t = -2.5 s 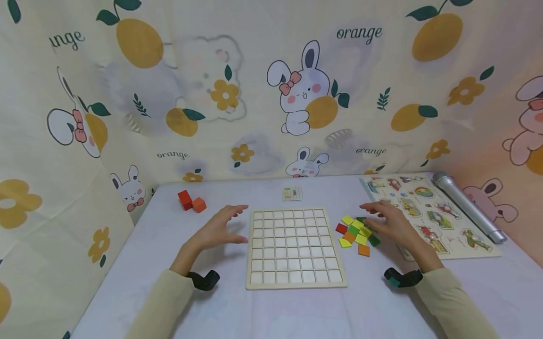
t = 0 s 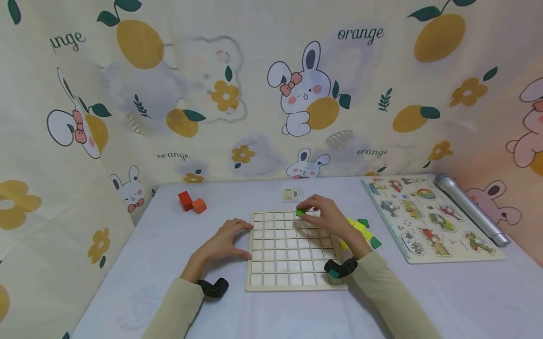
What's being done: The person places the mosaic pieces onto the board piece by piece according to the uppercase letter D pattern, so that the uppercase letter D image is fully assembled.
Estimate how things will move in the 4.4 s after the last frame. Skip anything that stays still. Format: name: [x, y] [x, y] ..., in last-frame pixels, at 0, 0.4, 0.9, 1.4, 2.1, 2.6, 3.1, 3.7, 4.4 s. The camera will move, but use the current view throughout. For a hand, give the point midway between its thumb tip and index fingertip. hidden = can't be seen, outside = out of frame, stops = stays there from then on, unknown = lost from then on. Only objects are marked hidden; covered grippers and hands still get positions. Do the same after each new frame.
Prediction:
light green square tile: [300, 213] [279, 216] [270, 225] stops
right hand: [305, 213] [282, 217] [274, 224] [272, 225] [273, 224] [310, 219] [356, 229] [362, 233] [361, 232]

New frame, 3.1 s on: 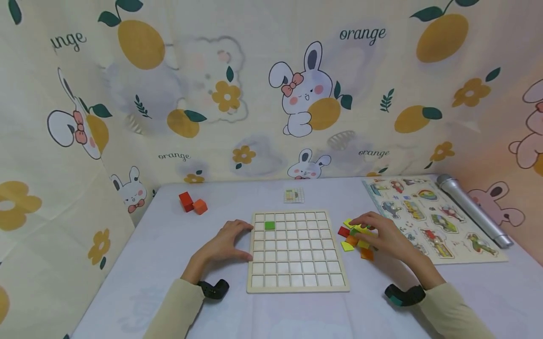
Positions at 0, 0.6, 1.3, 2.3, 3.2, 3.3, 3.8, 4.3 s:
light green square tile: hidden [357, 234] [357, 233] [356, 228] [293, 217] [288, 219] [281, 225] [279, 224]
right hand: [358, 230] [364, 234] [363, 234] [360, 229] [297, 218] [293, 220] [283, 225] [284, 226]

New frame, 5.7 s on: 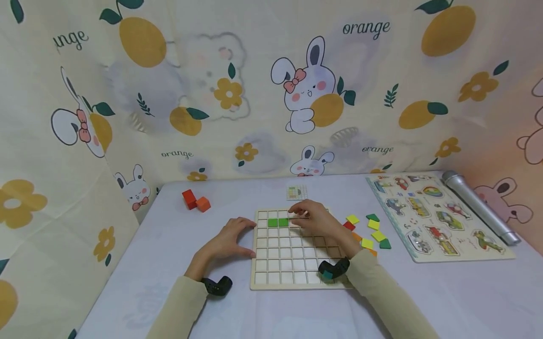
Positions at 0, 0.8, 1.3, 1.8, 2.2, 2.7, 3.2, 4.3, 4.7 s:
yellow mosaic tile: [353, 219] [353, 219] [353, 219] [352, 220] [353, 219] [354, 220] [333, 210] [295, 223] [293, 223]
right hand: [297, 217] [352, 219] [365, 224] [362, 222] [359, 219] [359, 220] [338, 211] [298, 223] [299, 223]

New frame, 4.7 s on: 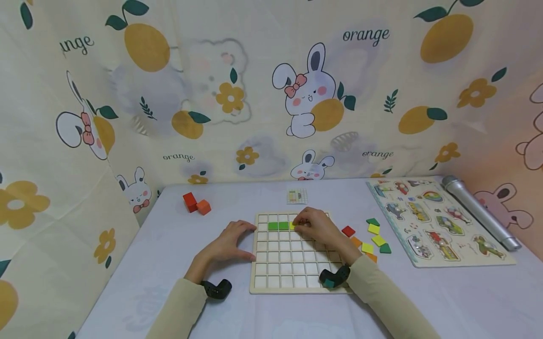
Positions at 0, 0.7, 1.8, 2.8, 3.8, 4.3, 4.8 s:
dark green quarter-circle tile: [372, 221] [372, 221] [372, 221] [365, 220] [336, 217] [309, 228] [306, 233]
right hand: [299, 227] [309, 220] [375, 220] [367, 219] [338, 219] [312, 230] [309, 234]

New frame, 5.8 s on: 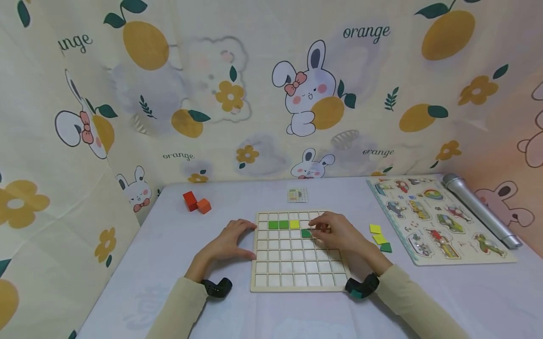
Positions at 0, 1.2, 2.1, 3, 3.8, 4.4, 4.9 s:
red square tile: hidden [348, 228] [315, 239] [309, 243] stops
right hand: [316, 230] [352, 230] [320, 239] [315, 245] [335, 230] [381, 242] [388, 246]

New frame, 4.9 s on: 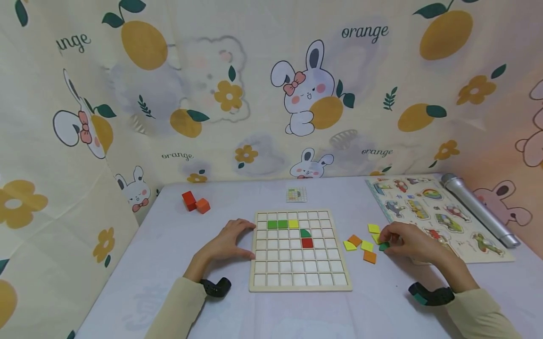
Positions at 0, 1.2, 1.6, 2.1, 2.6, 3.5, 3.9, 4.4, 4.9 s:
dark green quarter-circle tile: [384, 247] [348, 245] [314, 254] [307, 253] stops
right hand: [387, 246] [353, 244] [322, 253] [315, 258] [313, 254] [341, 233] [360, 233] [351, 247] [345, 244]

